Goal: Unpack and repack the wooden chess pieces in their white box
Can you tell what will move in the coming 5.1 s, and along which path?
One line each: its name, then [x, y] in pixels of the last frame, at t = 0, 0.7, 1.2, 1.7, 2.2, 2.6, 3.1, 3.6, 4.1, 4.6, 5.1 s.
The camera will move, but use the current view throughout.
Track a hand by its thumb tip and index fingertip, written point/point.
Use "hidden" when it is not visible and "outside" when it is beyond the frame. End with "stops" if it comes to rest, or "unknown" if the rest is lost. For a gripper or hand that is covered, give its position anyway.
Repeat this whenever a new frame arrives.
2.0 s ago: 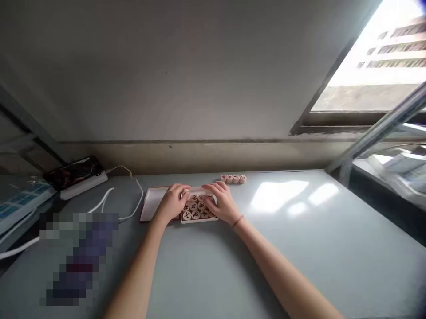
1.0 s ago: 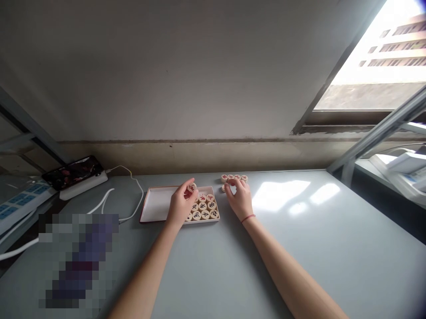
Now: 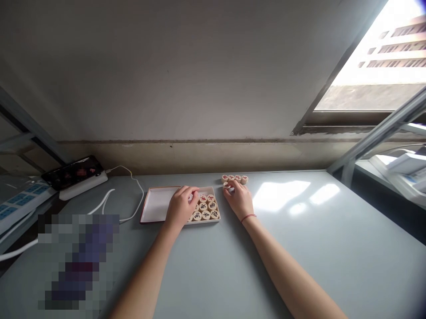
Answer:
round wooden chess piece: hidden hidden hidden hidden hidden [206, 195] [234, 186] [234, 188] [234, 188] [234, 188] hidden
round wooden chess piece: hidden hidden hidden hidden hidden [197, 189] [195, 186] [187, 186] [207, 196] [235, 183] [235, 183]
left hand: [195, 192]/[201, 191] [191, 192]/[197, 191] [191, 194]/[195, 192] [197, 198]/[197, 200] [197, 198]/[198, 198] [199, 190]/[200, 186] [197, 188]/[197, 183] [193, 185]/[189, 178] [206, 197]/[211, 185] [196, 194]/[201, 188] [196, 194]/[201, 191]
right hand: [227, 190]/[226, 188] [227, 187]/[228, 188] [227, 185]/[227, 181] [214, 191]/[211, 191] [208, 196]/[201, 198] [207, 199]/[204, 188] [232, 186]/[233, 189] [236, 191]/[232, 191] [206, 200]/[204, 194] [237, 188]/[236, 187] [236, 188]/[234, 185]

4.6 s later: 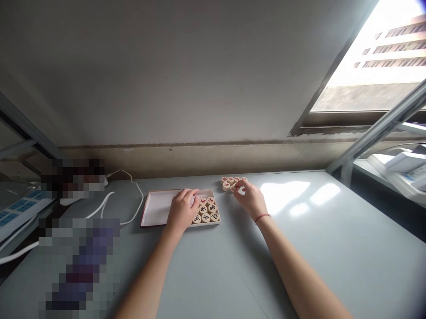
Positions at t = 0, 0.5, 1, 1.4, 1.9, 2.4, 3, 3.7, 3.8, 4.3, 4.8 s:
round wooden chess piece: hidden hidden hidden hidden hidden [212, 200] [217, 192] [240, 190] stops
round wooden chess piece: hidden hidden hidden hidden hidden [205, 201] [207, 192] [199, 190] [200, 191] [208, 199] [240, 186]
left hand: [196, 196]/[200, 191] [196, 197]/[201, 194] [197, 198]/[202, 195] [203, 203]/[201, 206] [203, 202]/[203, 201] [205, 202]/[205, 202] [208, 194]/[209, 192] [203, 194]/[200, 184] [204, 194]/[201, 184] [207, 202]/[213, 190] [207, 201]/[213, 196]
right hand: [237, 190]/[236, 189] [236, 190]/[233, 187] [235, 187]/[234, 184] [213, 200]/[211, 200] [213, 199]/[211, 197] [213, 198]/[212, 197] [217, 196]/[218, 191] [242, 192]/[241, 193] [242, 192]/[240, 192] [209, 204]/[206, 197] [242, 190]/[243, 189]

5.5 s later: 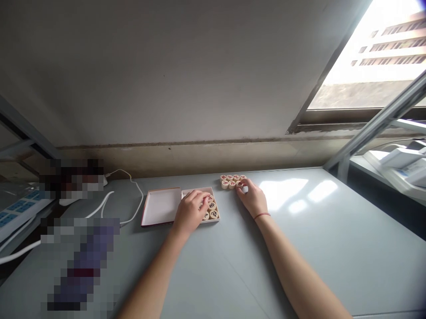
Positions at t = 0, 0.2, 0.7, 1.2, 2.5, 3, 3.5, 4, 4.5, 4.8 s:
round wooden chess piece: hidden hidden hidden hidden hidden [217, 195] [228, 185] [247, 186] stops
round wooden chess piece: hidden hidden hidden hidden hidden [210, 195] [200, 187] [194, 189] [211, 195] [249, 184]
left hand: [206, 199]/[212, 197] [199, 196]/[204, 193] [199, 195]/[203, 192] [190, 199]/[194, 202] [212, 195]/[210, 203] [215, 197]/[215, 198] [203, 187]/[200, 185] [200, 191]/[196, 183] [214, 204]/[213, 187] [213, 219]/[212, 199]
right hand: [240, 188]/[239, 185] [240, 187]/[241, 179] [217, 195]/[211, 195] [217, 194]/[212, 194] [217, 193]/[213, 195] [218, 192]/[214, 194] [228, 185]/[227, 181] [247, 184]/[247, 184] [215, 194]/[214, 189] [250, 183]/[250, 180]

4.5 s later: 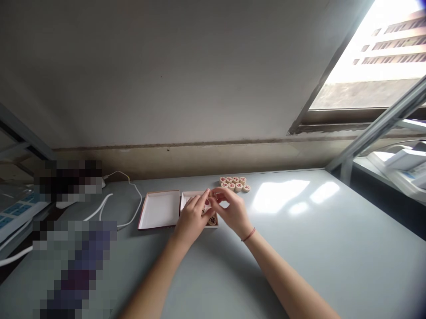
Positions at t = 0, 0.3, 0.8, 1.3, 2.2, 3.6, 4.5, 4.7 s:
round wooden chess piece: [210, 198] [248, 186] stops
round wooden chess piece: hidden hidden hidden hidden [212, 202] [224, 197] stops
round wooden chess piece: hidden hidden hidden hidden hidden hidden [189, 206] [200, 199]
left hand: [212, 207]/[212, 190] [211, 223]/[210, 202] [210, 228]/[209, 206] [213, 227]/[210, 202] [188, 211]/[190, 213] [187, 210]/[187, 214] [189, 204]/[191, 205] [199, 200]/[197, 199]
right hand: [213, 197]/[212, 192] [250, 186]/[250, 182] [247, 190]/[246, 185] [248, 189]/[248, 182] [211, 199]/[216, 212] [227, 195]/[225, 195] [217, 198]/[214, 198] [205, 208]/[201, 197]

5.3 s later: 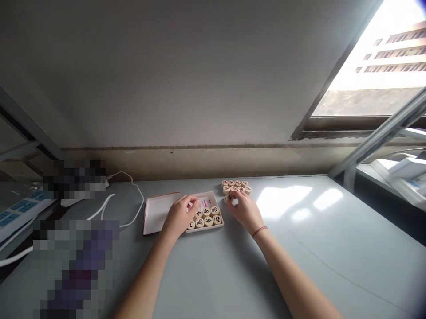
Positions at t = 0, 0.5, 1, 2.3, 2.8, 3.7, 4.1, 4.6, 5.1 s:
round wooden chess piece: hidden hidden [215, 206] hidden [234, 200] hidden hidden hidden hidden
round wooden chess piece: hidden hidden hidden [205, 202] [235, 195] stops
round wooden chess piece: hidden hidden hidden hidden hidden hidden hidden [212, 205] [244, 199]
left hand: [197, 201]/[199, 204] [196, 205]/[199, 209] [198, 210]/[198, 216] [207, 207]/[209, 196] [204, 209]/[208, 199] [204, 209]/[206, 213] [205, 210]/[207, 212] [208, 202]/[211, 201] [203, 209]/[205, 211]
right hand: [230, 199]/[229, 197] [229, 200]/[228, 194] [213, 203]/[213, 201] [223, 200]/[223, 199] [236, 199]/[234, 195] [234, 196]/[234, 195] [215, 202]/[214, 203] [212, 208]/[206, 200] [247, 203]/[246, 201]

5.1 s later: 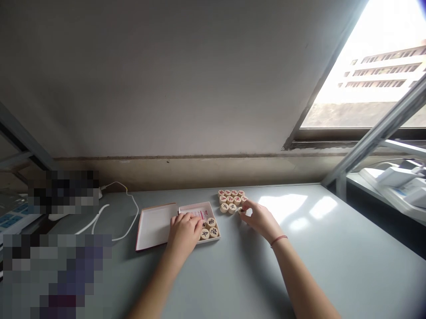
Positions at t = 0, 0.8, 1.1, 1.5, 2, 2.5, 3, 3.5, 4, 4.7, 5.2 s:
round wooden chess piece: hidden [201, 217] [211, 217] [241, 207] stops
round wooden chess piece: hidden hidden hidden hidden hidden hidden [210, 215] [239, 200] [248, 212] stops
round wooden chess piece: hidden hidden hidden hidden hidden hidden [203, 216] [205, 211] [206, 216] [238, 204] [249, 208]
left hand: [200, 221]/[202, 223] [201, 216]/[204, 218] [205, 214]/[204, 214] [194, 213]/[198, 214] [196, 217]/[199, 219] [209, 220]/[208, 224] [208, 215]/[209, 213] [205, 213]/[204, 210] [208, 216]/[207, 213] [212, 225]/[213, 214] [207, 224]/[211, 217]
right hand: [245, 214]/[244, 212] [238, 206]/[235, 204] [209, 223]/[206, 215] [242, 205]/[243, 203] [243, 212]/[242, 207] [220, 217]/[215, 216] [214, 219]/[209, 209] [238, 201]/[234, 197] [250, 213]/[247, 207] [236, 207]/[235, 202] [249, 213]/[246, 205]

